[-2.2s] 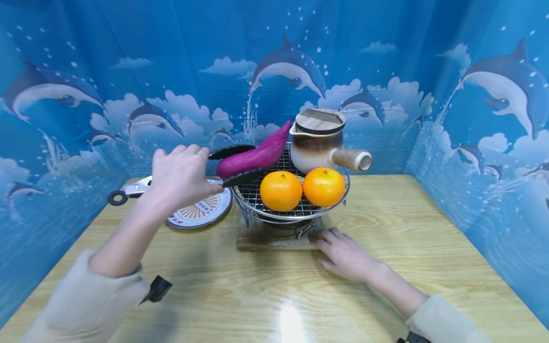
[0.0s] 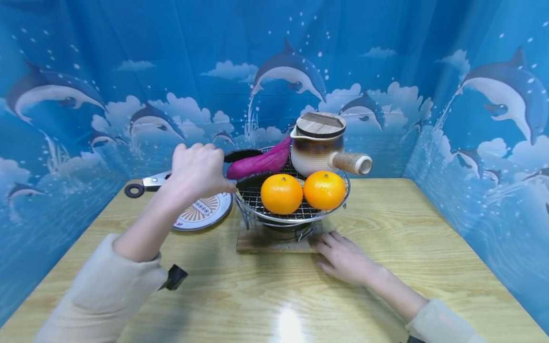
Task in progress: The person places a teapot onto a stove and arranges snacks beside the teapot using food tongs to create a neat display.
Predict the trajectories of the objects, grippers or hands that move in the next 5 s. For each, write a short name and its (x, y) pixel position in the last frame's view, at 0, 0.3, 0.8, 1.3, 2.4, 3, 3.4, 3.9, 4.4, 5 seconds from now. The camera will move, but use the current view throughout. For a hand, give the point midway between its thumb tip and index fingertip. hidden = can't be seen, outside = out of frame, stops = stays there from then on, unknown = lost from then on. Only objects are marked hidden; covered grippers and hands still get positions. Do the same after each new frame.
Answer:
black-tipped metal food tongs: (208, 175) (209, 176) (209, 177) (205, 178) (177, 170) (154, 173) (148, 183) (150, 200) (140, 206) (132, 213)
left hand: (227, 183) (227, 182) (228, 184) (224, 182) (189, 165) (163, 167) (158, 177) (159, 196) (154, 202) (146, 208)

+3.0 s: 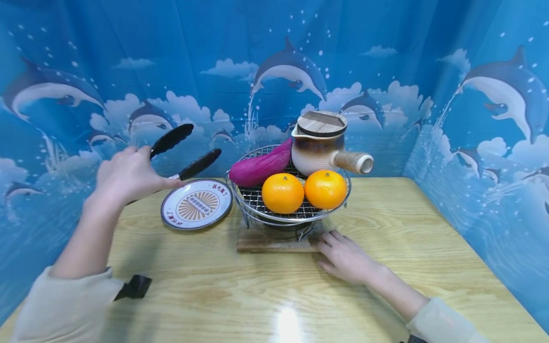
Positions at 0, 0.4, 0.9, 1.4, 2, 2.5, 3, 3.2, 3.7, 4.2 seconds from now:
black-tipped metal food tongs: (154, 172) (148, 182) (150, 199) (140, 206) (132, 212) (148, 214) (158, 231) (164, 237) (174, 247) (178, 252)
left hand: (164, 166) (158, 176) (159, 195) (154, 201) (145, 208) (159, 214) (173, 225) (177, 233) (183, 250) (188, 254)

